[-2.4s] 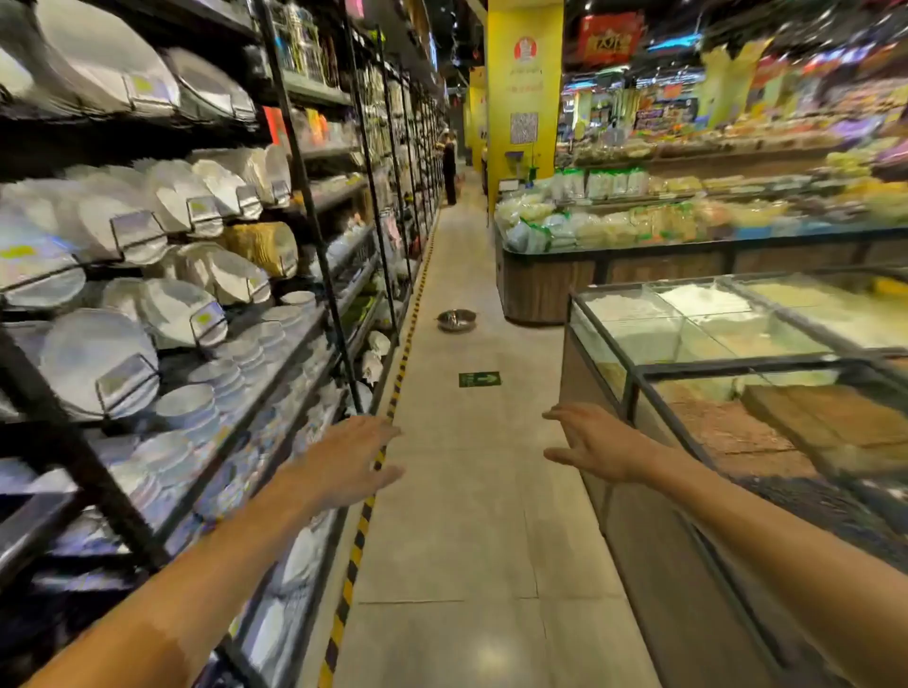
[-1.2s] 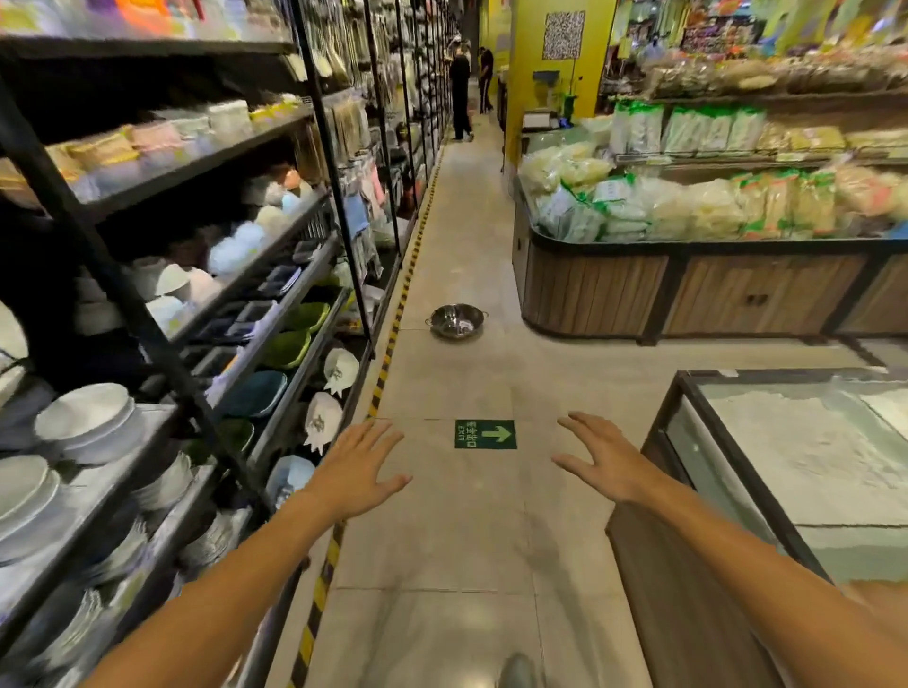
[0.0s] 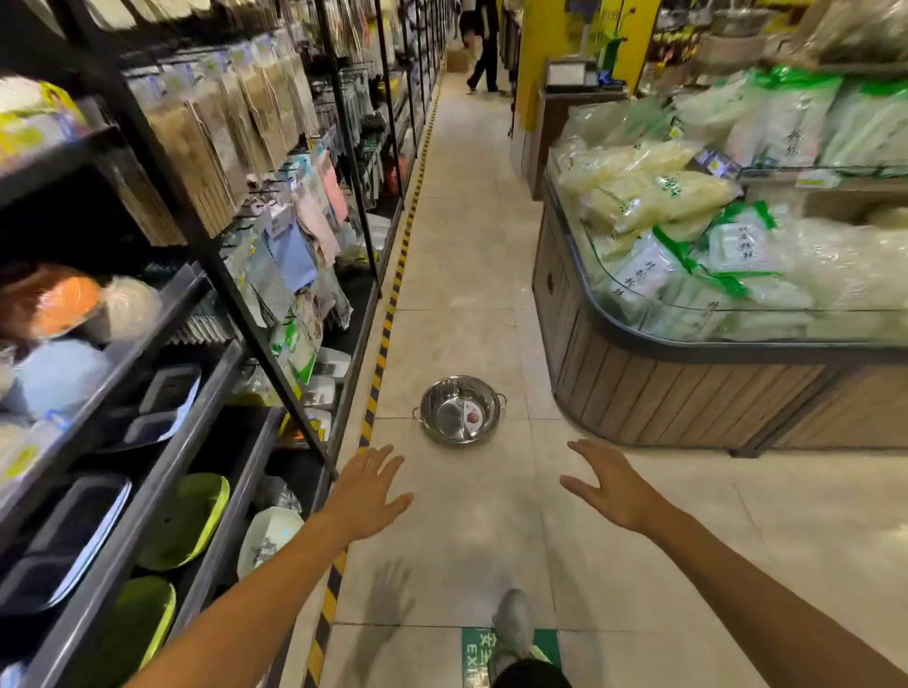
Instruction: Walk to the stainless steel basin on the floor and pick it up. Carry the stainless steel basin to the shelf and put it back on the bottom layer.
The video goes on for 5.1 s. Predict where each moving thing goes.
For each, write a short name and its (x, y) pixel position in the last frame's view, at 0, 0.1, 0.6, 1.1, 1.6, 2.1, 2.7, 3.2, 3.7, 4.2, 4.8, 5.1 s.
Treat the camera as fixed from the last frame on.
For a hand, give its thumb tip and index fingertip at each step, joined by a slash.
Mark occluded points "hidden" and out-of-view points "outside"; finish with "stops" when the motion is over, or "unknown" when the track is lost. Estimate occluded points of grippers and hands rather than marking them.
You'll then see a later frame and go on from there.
divided stainless steel basin with two handles: (460, 410) (460, 410) (460, 410) (460, 410) (460, 410) (459, 405) (441, 313) (430, 249) (397, 273) (425, 418) outside outside
left hand: (412, 489)/(400, 450) (423, 442)/(410, 413) (428, 324)/(413, 334) (428, 381)/(419, 372) (436, 418)/(420, 410) (434, 417)/(416, 404) (400, 320)/(380, 303) (380, 254)/(353, 232) (371, 298)/(324, 288) (486, 471)/(453, 526) outside outside
right hand: (563, 480)/(571, 445) (556, 433)/(564, 408) (512, 334)/(519, 326) (496, 379)/(503, 373) (495, 408)/(504, 397) (489, 402)/(497, 392) (481, 299)/(491, 290) (480, 235)/(486, 217) (430, 240)/(414, 224) (401, 351)/(354, 335) (466, 648)/(357, 672) outside

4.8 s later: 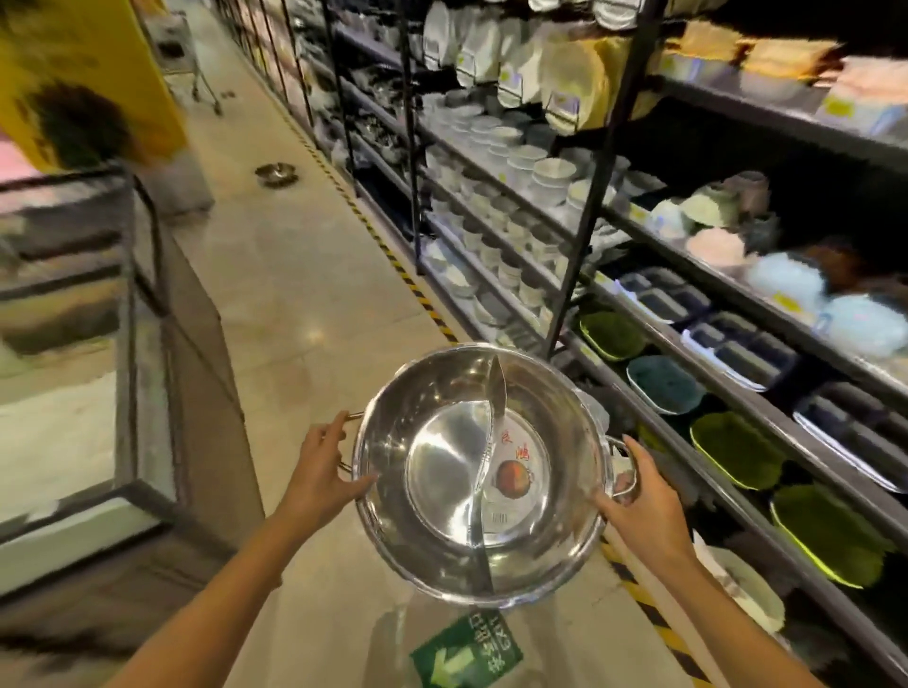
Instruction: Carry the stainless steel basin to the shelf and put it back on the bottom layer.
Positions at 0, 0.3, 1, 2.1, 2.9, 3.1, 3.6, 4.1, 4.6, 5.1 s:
divided stainless steel basin with two handles: (482, 475) (431, 360) (343, 220) (287, 117) (274, 94) (281, 96) (312, 130) (337, 187) (364, 192) (371, 193)
left hand: (380, 478)/(349, 410) (350, 391)/(312, 342) (291, 260)/(249, 236) (254, 147)/(231, 133) (249, 111)/(239, 101) (257, 110)/(251, 99) (291, 136)/(293, 129) (320, 191)/(323, 183) (350, 187)/(351, 182) (357, 188)/(356, 180)
right hand: (581, 488)/(628, 437) (514, 362)/(538, 326) (400, 226)/(409, 210) (325, 126)/(331, 121) (305, 105)/(315, 106) (311, 111)/(323, 111) (339, 149)/(352, 145) (358, 203)/(370, 198) (384, 198)/(392, 199) (391, 200)/(394, 203)

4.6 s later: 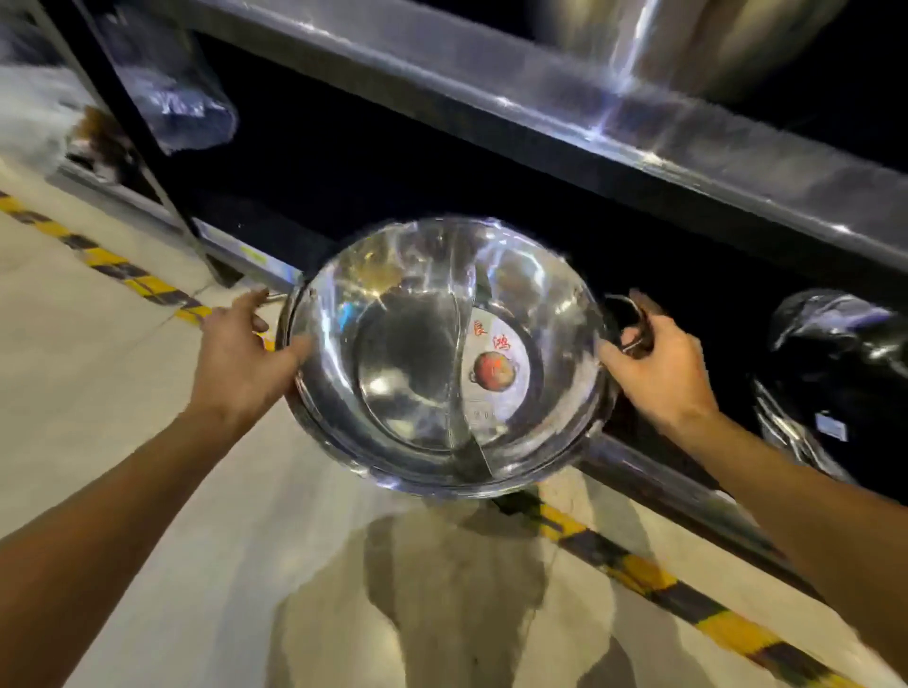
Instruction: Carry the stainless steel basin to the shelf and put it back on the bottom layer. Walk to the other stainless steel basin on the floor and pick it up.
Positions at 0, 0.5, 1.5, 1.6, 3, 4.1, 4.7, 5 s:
divided stainless steel basin with two handles: (448, 355) (480, 333) (539, 290) (542, 294) (555, 295) stops
left hand: (307, 338)/(269, 288) (350, 316)/(302, 264) (439, 305)/(408, 236) (443, 311)/(409, 247) (487, 374)/(484, 319) unknown
right hand: (597, 342)/(618, 320) (625, 331)/(642, 342) (626, 355)/(695, 327) (629, 357)/(700, 329) (597, 418)/(619, 361) unknown

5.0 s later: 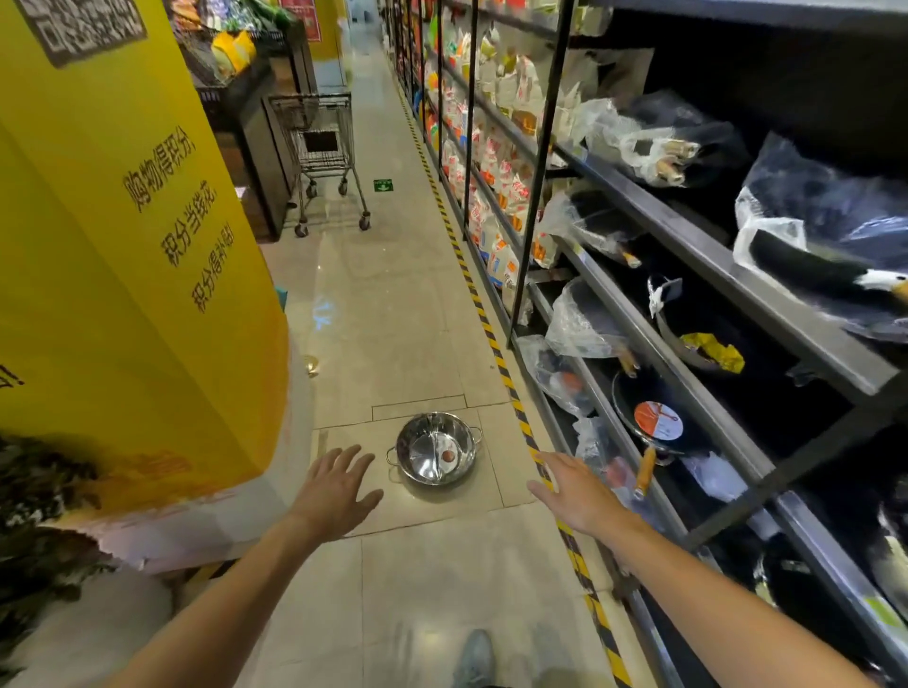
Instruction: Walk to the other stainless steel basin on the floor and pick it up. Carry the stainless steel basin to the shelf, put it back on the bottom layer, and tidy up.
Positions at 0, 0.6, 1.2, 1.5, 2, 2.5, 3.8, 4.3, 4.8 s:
divided stainless steel basin with two handles: (434, 448) (434, 448) (434, 448) (435, 445) (434, 436) (417, 324) (514, 519) outside outside
left hand: (383, 488)/(370, 451) (383, 392)/(372, 379) (401, 425)/(387, 420) (407, 457)/(386, 445) (404, 449)/(383, 437) (375, 324)/(354, 310) (449, 455)/(461, 402) (533, 630)/(575, 563) outside/(623, 606)
right hand: (531, 483)/(540, 453) (487, 367)/(496, 359) (467, 409)/(474, 401) (465, 441)/(479, 424) (464, 427)/(475, 411) (462, 320)/(474, 300) (591, 602)/(672, 601) outside outside

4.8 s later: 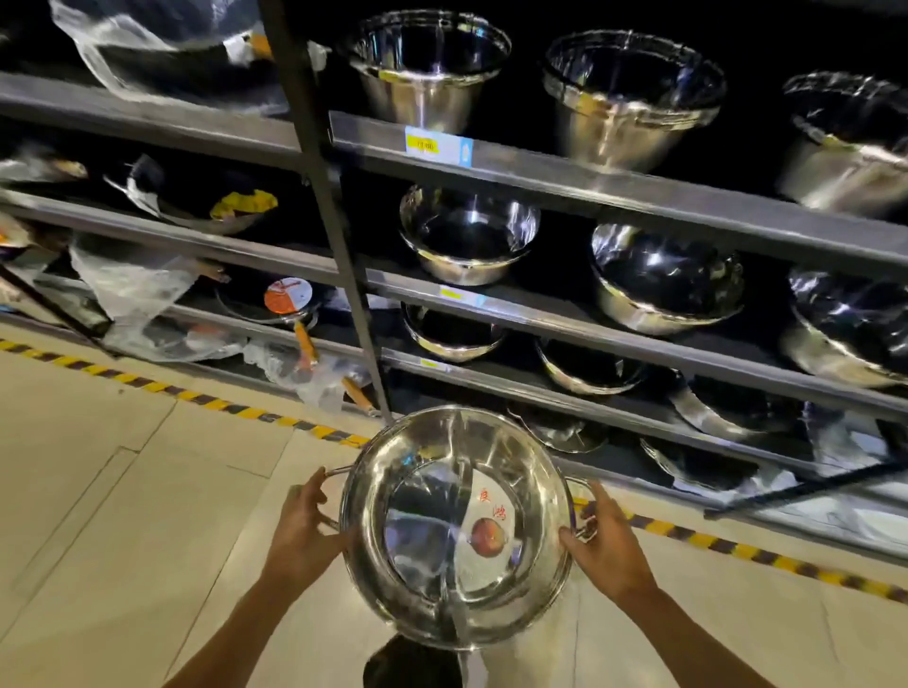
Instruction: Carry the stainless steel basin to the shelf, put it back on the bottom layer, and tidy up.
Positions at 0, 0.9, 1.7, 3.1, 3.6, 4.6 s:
divided stainless steel basin with two handles: (457, 526) (441, 449) (451, 423) (453, 395) (454, 405) (451, 389)
left hand: (362, 531)/(330, 471) (394, 464)/(371, 451) (410, 437)/(395, 428) (418, 409)/(392, 396) (450, 442)/(438, 422) (440, 422)/(432, 402)
right hand: (558, 534)/(589, 481) (484, 429)/(494, 405) (486, 418)/(500, 402) (478, 407)/(494, 398) (480, 423)/(489, 405) (466, 422)/(470, 399)

